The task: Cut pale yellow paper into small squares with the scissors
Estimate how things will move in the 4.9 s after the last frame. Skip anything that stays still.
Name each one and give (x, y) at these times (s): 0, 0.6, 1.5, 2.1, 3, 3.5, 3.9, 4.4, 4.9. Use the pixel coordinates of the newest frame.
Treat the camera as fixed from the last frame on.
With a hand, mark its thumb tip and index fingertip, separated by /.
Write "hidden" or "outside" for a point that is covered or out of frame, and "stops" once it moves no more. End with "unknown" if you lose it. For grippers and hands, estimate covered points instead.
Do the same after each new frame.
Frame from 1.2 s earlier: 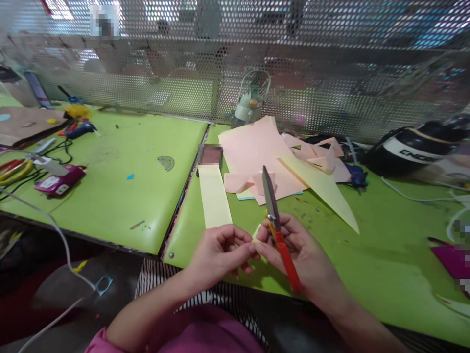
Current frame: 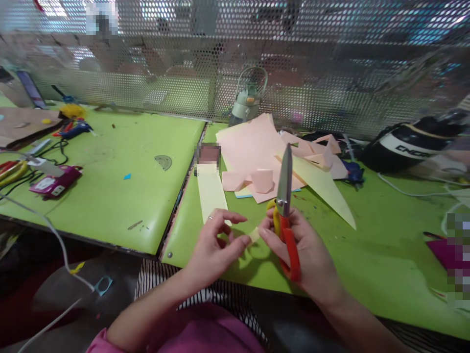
red and yellow handled scissors: (284, 218) (300, 202) (276, 235) stops
narrow pale yellow paper strip: (254, 235) (256, 231) (261, 223) (257, 222) (255, 232) (244, 241) (242, 232) (238, 220) (234, 215)
left hand: (252, 235)/(243, 225) (257, 238)/(252, 243) (267, 233)/(260, 242) (262, 226)/(264, 234) (263, 230)/(266, 238) (245, 213)/(250, 201) (246, 206)/(237, 182) (245, 212)/(244, 199) (243, 211)/(236, 192)
right hand: (254, 228)/(267, 214) (263, 216)/(274, 208) (263, 217)/(257, 210) (263, 209)/(262, 207) (272, 210)/(268, 206) (253, 244)/(246, 248) (251, 231)/(240, 239) (240, 227)/(233, 240) (234, 233)/(236, 245)

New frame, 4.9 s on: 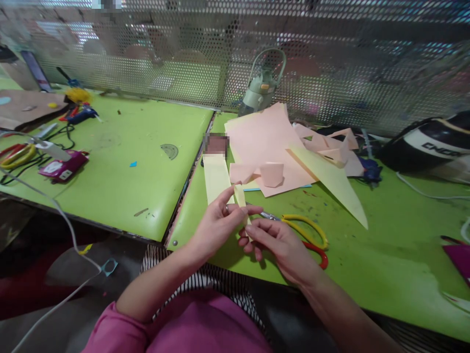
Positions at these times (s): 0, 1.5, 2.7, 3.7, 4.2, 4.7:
narrow pale yellow paper strip: (243, 208) (246, 212) (247, 222) (252, 222) (252, 225) (257, 224)
left hand: (254, 204)/(245, 185) (257, 207)/(259, 205) (254, 202)/(261, 205) (259, 206)/(267, 213) (256, 197)/(265, 203) (262, 201)/(271, 204)
right hand: (242, 226)/(243, 238) (241, 233)/(239, 242) (242, 240)/(239, 251) (246, 240)/(242, 251) (272, 247)/(256, 245) (267, 246)/(251, 246)

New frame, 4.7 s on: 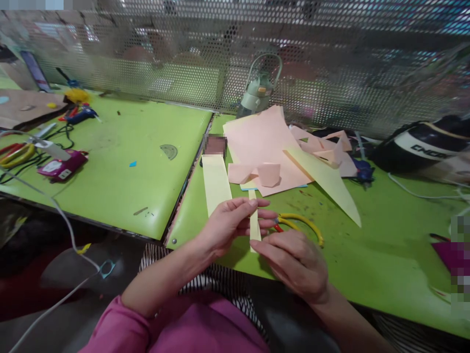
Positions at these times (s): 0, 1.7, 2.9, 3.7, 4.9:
narrow pale yellow paper strip: (254, 222) (267, 236) (255, 233) (262, 234) (274, 228)
left hand: (259, 199)/(268, 202) (259, 211)/(265, 216) (264, 214)/(263, 213) (262, 233)/(268, 239) (276, 229)/(271, 237)

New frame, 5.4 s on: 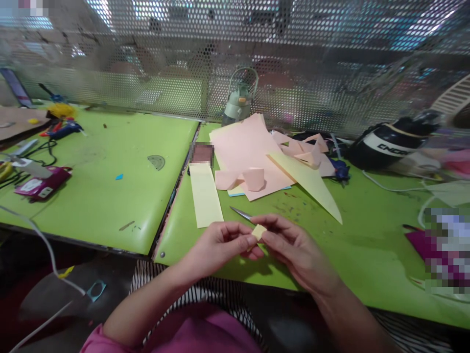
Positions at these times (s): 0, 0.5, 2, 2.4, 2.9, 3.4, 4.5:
narrow pale yellow paper strip: (258, 232) (257, 232) (275, 232) (258, 235) (257, 236) stops
left hand: (260, 235)/(260, 244) (258, 236)/(259, 242) (250, 238)/(251, 242) (256, 238)/(254, 242) (257, 236)/(253, 243) (252, 234)/(251, 243) (254, 243)/(259, 237)
right hand: (259, 232)/(253, 223) (261, 231)/(257, 224) (286, 229)/(282, 230) (262, 234)/(259, 234) (263, 237)/(258, 235) (261, 245)/(250, 235) (266, 243)/(254, 234)

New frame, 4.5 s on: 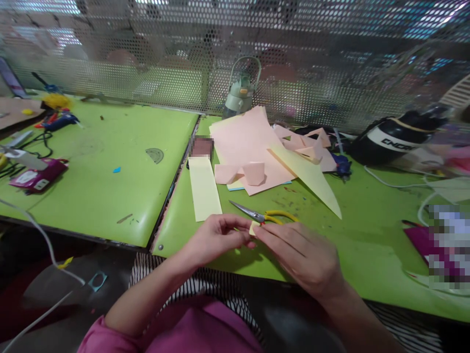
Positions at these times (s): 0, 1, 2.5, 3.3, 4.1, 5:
narrow pale yellow paper strip: (253, 228) (258, 235) (263, 244) (263, 235) stops
left hand: (253, 236)/(259, 230) (254, 238)/(252, 227) (262, 246)/(253, 246) (265, 245)/(259, 241) (267, 240)/(259, 239) (262, 237)/(256, 241)
right hand: (265, 236)/(254, 228) (262, 229)/(262, 232) (260, 245)/(255, 239) (267, 228)/(268, 233) (267, 232)/(264, 236) (262, 233)/(261, 237)

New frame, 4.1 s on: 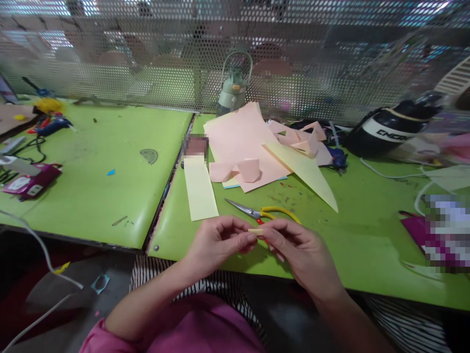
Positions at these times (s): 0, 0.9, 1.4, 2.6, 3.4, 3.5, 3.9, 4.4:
red and yellow handled scissors: (263, 217) (263, 217) (263, 217) (263, 217) (275, 228) (284, 236) (286, 255) (283, 252)
narrow pale yellow paper strip: (256, 231) (255, 231) (250, 226) (252, 227) (233, 213) (231, 209) (233, 210) (245, 216)
left hand: (260, 236)/(253, 235) (256, 233)/(250, 238) (253, 225)/(249, 234) (255, 228)/(251, 234) (237, 213)/(231, 218) (235, 210)/(229, 215) (234, 211)/(231, 215) (243, 217)/(242, 220)
right hand: (260, 228)/(258, 233) (256, 230)/(255, 234) (253, 228)/(252, 227) (253, 225)/(255, 228) (285, 239)/(282, 231) (285, 250)/(281, 236) (282, 279)/(275, 241) (278, 274)/(273, 245)

